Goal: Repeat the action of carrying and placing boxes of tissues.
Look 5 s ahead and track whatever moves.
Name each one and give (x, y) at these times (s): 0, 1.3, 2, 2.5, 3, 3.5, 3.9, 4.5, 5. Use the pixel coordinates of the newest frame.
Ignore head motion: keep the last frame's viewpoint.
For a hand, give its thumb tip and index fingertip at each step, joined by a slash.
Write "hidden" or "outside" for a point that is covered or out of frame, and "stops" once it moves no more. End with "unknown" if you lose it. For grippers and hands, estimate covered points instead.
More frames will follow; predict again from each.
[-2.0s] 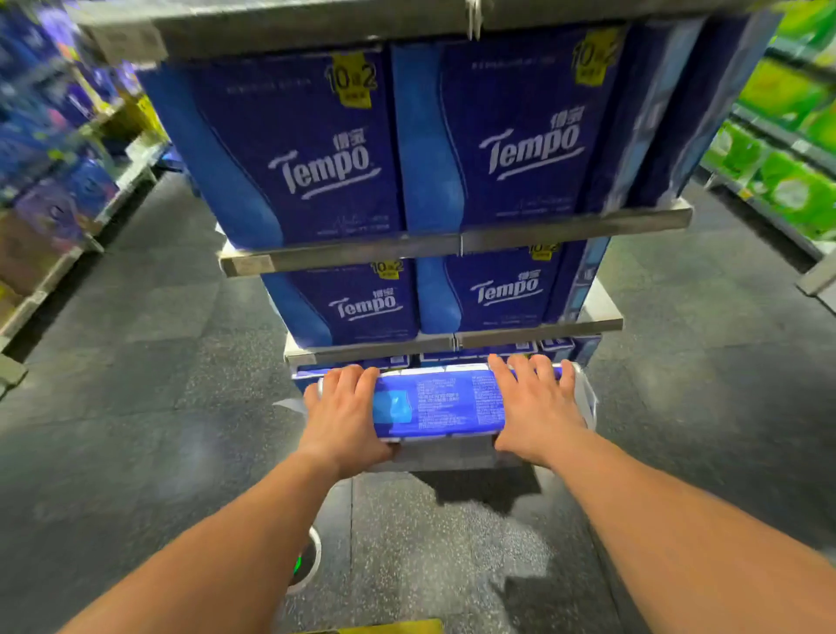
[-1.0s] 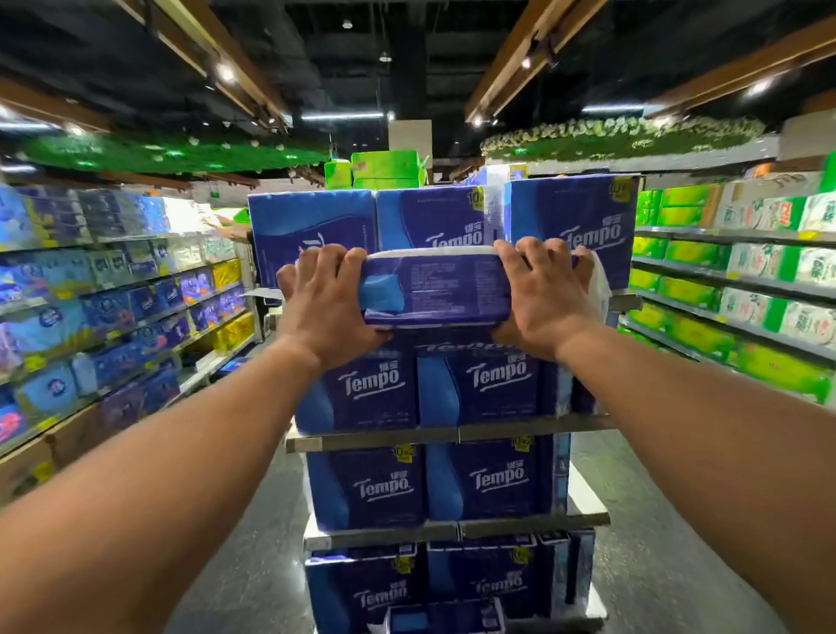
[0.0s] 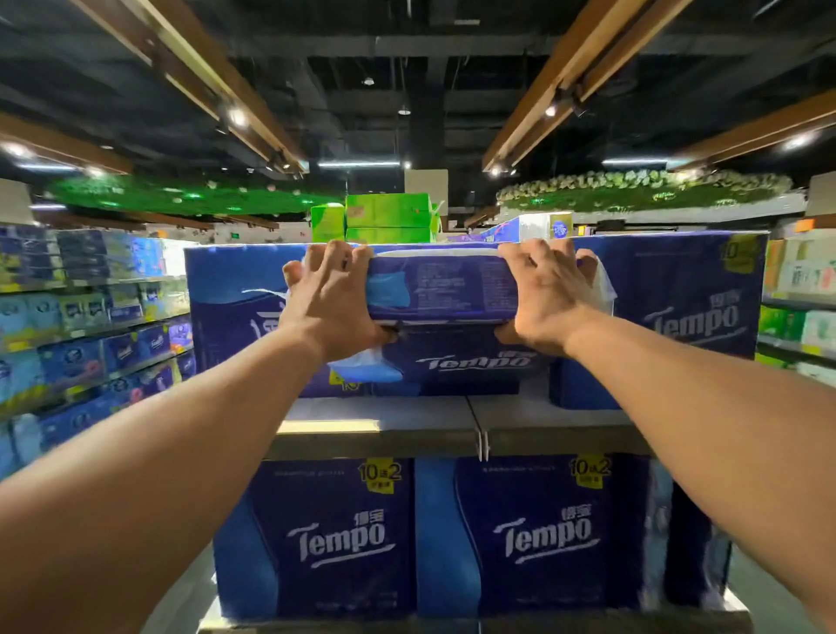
blue Tempo tissue pack: (441, 320) (463, 346) (453, 344) (457, 334) stops
left hand: (404, 334)/(368, 257) (439, 290)/(410, 245) (430, 345)/(409, 259) (433, 385)/(413, 285) outside/(296, 455) unknown
right hand: (501, 328)/(502, 248) (479, 273)/(489, 250) (508, 296)/(486, 240) (480, 372)/(495, 299) outside/(491, 507) unknown

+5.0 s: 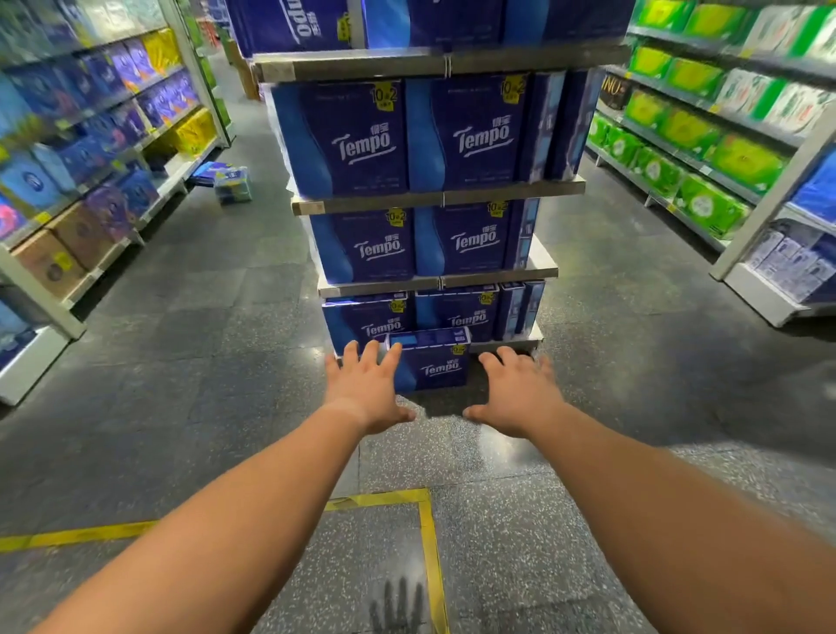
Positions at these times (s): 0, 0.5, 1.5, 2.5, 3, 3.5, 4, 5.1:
blue Tempo tissue pack: (428, 361) (428, 361) (428, 361) (429, 353) (422, 337) (406, 244) (399, 188) outside
left hand: (418, 408)/(397, 338) (416, 412)/(378, 363) (431, 307)/(402, 292) (418, 352)/(405, 327) (409, 331)/(395, 308) (383, 242)/(369, 203) (372, 182)/(343, 115) outside
right hand: (461, 407)/(483, 351) (442, 411)/(469, 363) (447, 307)/(465, 290) (443, 352)/(443, 324) (439, 329)/(439, 301) (432, 238)/(436, 197) (438, 185)/(448, 119) outside

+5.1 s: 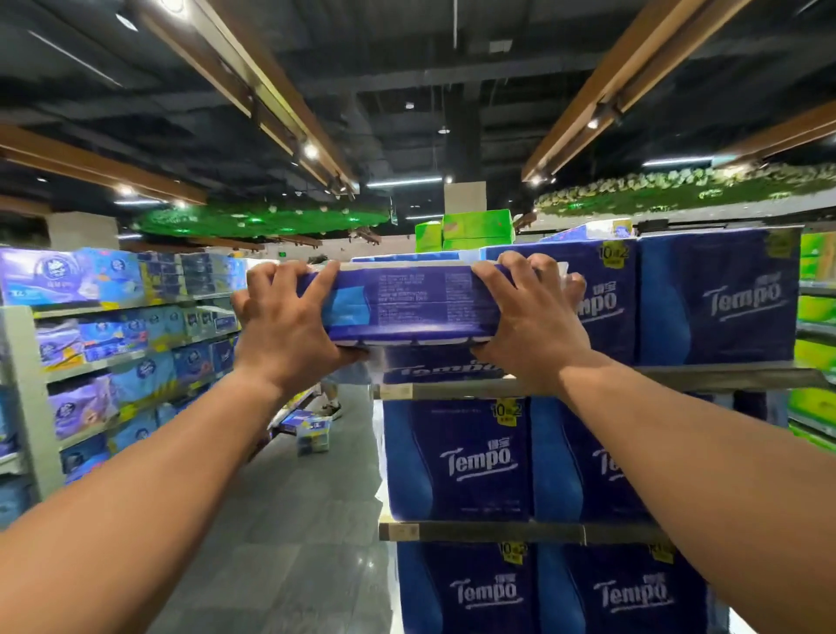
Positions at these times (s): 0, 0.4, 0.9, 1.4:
blue Tempo tissue pack: (408, 320) (388, 298) (404, 305) (408, 311)
left hand: (371, 350)/(328, 265) (361, 311)/(325, 253) (382, 288)/(372, 247) (390, 285)/(378, 246)
right hand: (471, 347)/(479, 266) (430, 308)/(438, 252) (435, 288)/(438, 246) (428, 274)/(431, 239)

